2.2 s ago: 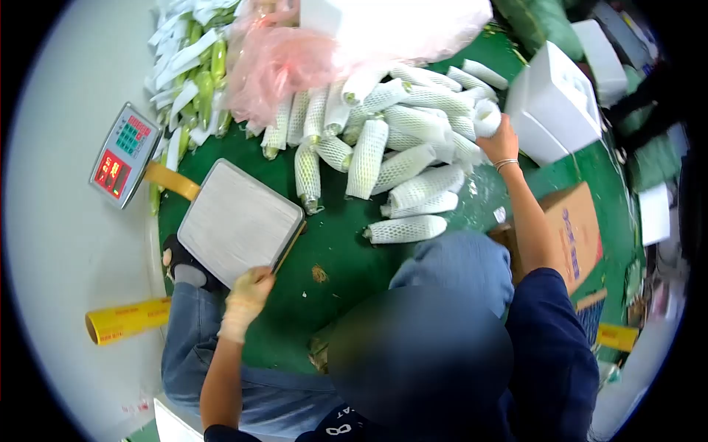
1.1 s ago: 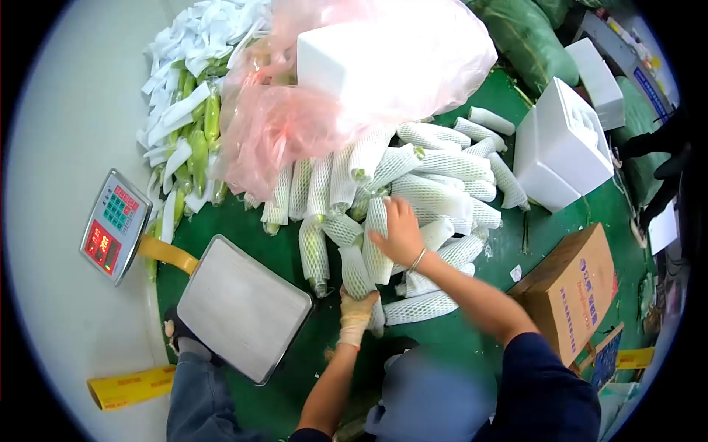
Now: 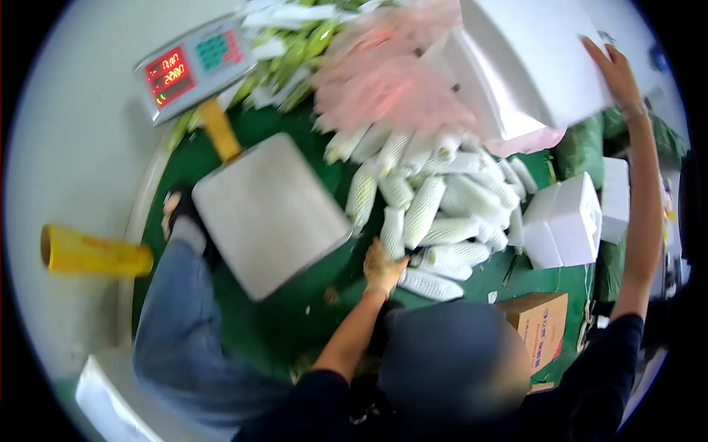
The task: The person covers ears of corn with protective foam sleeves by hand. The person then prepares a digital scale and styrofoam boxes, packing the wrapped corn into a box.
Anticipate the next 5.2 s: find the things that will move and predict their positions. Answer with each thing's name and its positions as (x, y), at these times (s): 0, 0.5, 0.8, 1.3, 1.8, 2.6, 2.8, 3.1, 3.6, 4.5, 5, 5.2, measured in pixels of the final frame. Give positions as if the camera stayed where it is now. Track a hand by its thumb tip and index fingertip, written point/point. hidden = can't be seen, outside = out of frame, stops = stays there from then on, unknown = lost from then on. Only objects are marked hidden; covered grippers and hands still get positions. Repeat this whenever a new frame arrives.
small white foam box: (531, 61) (258, 207) stops
corn in foam sleeve: (393, 234) (380, 237) (385, 244) (409, 249) (451, 284) (211, 181) (238, 207) stops
corn in foam sleeve: (424, 210) (424, 210) (424, 208) (465, 276) (443, 314) (270, 184) (304, 199) stops
corn in foam sleeve: (429, 285) (429, 285) (429, 285) (429, 285) (425, 318) (313, 237) (271, 201) stops
corn in foam sleeve: (449, 230) (449, 230) (449, 230) (449, 230) (449, 230) (449, 230) (449, 230) (457, 227) (439, 232) (442, 260) (440, 280) (446, 257)
corn in foam sleeve: (448, 270) (448, 270) (448, 270) (448, 270) (448, 270) (448, 270) (448, 270) (448, 270) (448, 270) (448, 270) (447, 295) (471, 282)
left hand: (405, 257)/(375, 238) (362, 290)/(355, 285) (379, 269)/(360, 255) (406, 276)/(394, 247) (437, 300)/(440, 282) (223, 187)/(200, 168) (336, 211)/(322, 184) (435, 233)/(436, 208) (445, 236)/(438, 233) (459, 247)/(450, 242) (462, 277)/(451, 272) (459, 267)/(444, 240)
right hand: (585, 44)/(588, 53) (316, 282)/(311, 265) (424, 210)/(442, 197) (463, 281)/(471, 262) (442, 315)/(437, 310) (269, 183)/(273, 146) (419, 223)/(417, 199) (433, 230)/(432, 217) (465, 242)/(470, 262) (451, 242)/(463, 258) (457, 292)/(448, 289) (476, 287)/(464, 278)

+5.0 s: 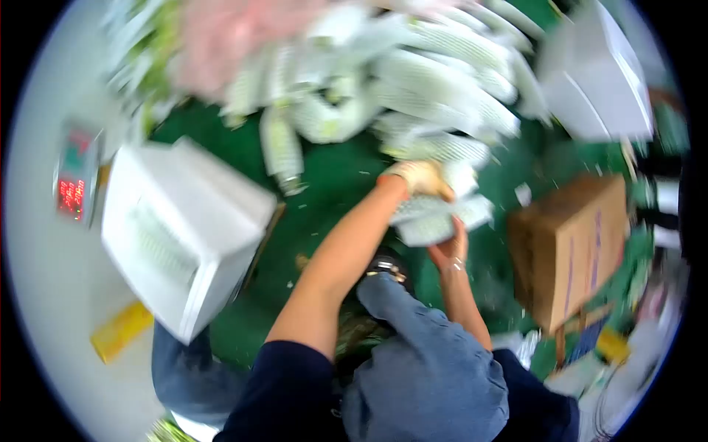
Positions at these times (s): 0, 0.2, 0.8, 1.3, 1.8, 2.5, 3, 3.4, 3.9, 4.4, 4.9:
large foam box of ice packs: (186, 426) (186, 426) (186, 426) (186, 426) (186, 426) (186, 426) (186, 426) (186, 426) outside outside outside
corn in foam sleeve: (426, 206) (378, 206) (142, 266) (155, 256) (146, 253) stops
corn in foam sleeve: (448, 182) (413, 195) (232, 230) (156, 245) stops
corn in foam sleeve: (445, 222) (460, 211) (145, 226) (159, 207) stops
corn in foam sleeve: (337, 28) (337, 28) (337, 28) (335, 27) (518, 269) outside (289, 365) (321, 374) (271, 374) (284, 373) (378, 430)
left hand: (450, 201)/(437, 192) (389, 229)/(369, 178) (120, 243)/(97, 239) (139, 221)/(127, 214) (117, 316)/(101, 294) outside/(357, 431) (293, 422)/(299, 405) (319, 436)/(299, 402) (245, 440)/(242, 440) outside unknown
right hand: (456, 217)/(445, 210) (461, 227)/(450, 205) (114, 239)/(96, 204) (293, 94)/(285, 71) (523, 359)/(548, 288) outside (477, 378)/(496, 359) outside (299, 426)/(270, 412) (299, 427)/(270, 397) outside/(374, 438)

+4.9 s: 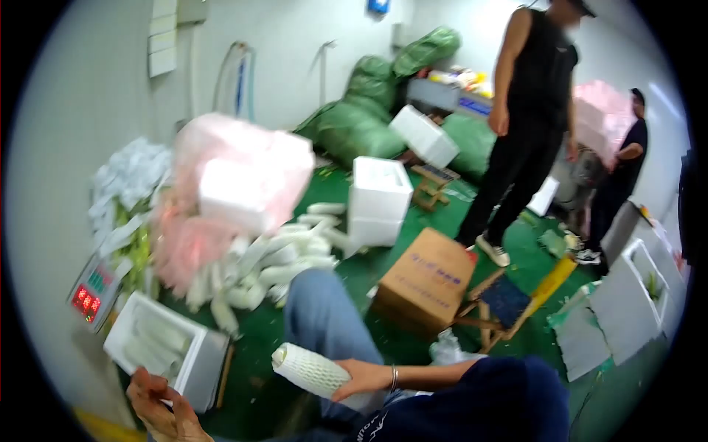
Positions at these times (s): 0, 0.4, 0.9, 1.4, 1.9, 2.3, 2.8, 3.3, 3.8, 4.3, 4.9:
corn in foam sleeve: (321, 376) (377, 364) (357, 371) (351, 289) (256, 264) (175, 312) (175, 374) (187, 379) (174, 366) (174, 366) (189, 356)
left hand: (171, 391)/(153, 371) (236, 335)/(223, 318) (206, 363)/(196, 350) (178, 365)/(168, 354) (154, 360)/(145, 356) (157, 341)/(156, 340) (152, 348)/(148, 345) (149, 347)/(146, 345) (127, 407)/(125, 407) (155, 393)/(141, 398) (188, 365)/(184, 357)
right hand: (333, 398)/(319, 376) (374, 381)/(369, 364) (361, 388)/(352, 369) (360, 299)/(356, 277) (270, 285)/(267, 259) (196, 314)/(173, 296) (182, 368)/(175, 366) (197, 368)/(189, 360) (225, 357)/(224, 351) (179, 336)/(178, 315) (285, 319)/(286, 318)

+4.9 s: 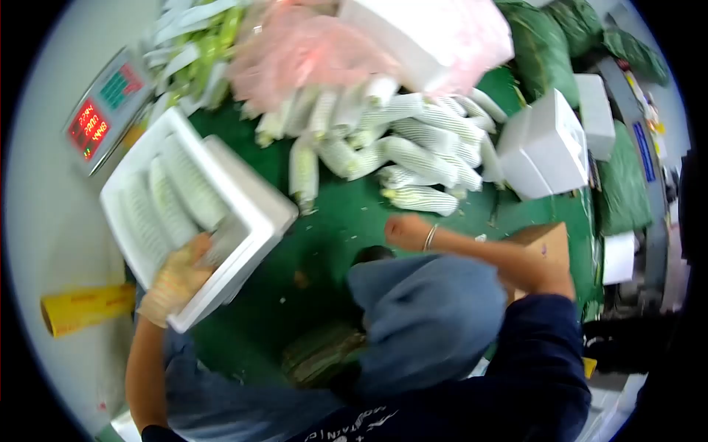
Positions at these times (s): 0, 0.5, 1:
corn in foam sleeve: (221, 243) (208, 244) (86, 302)
corn in foam sleeve: (421, 200) (421, 198) (298, 209)
left hand: (215, 267)/(213, 243) (230, 271)/(216, 229) (80, 315)/(88, 288)
right hand: (390, 238)/(390, 234) (428, 208)/(430, 192) (358, 237)/(344, 188)

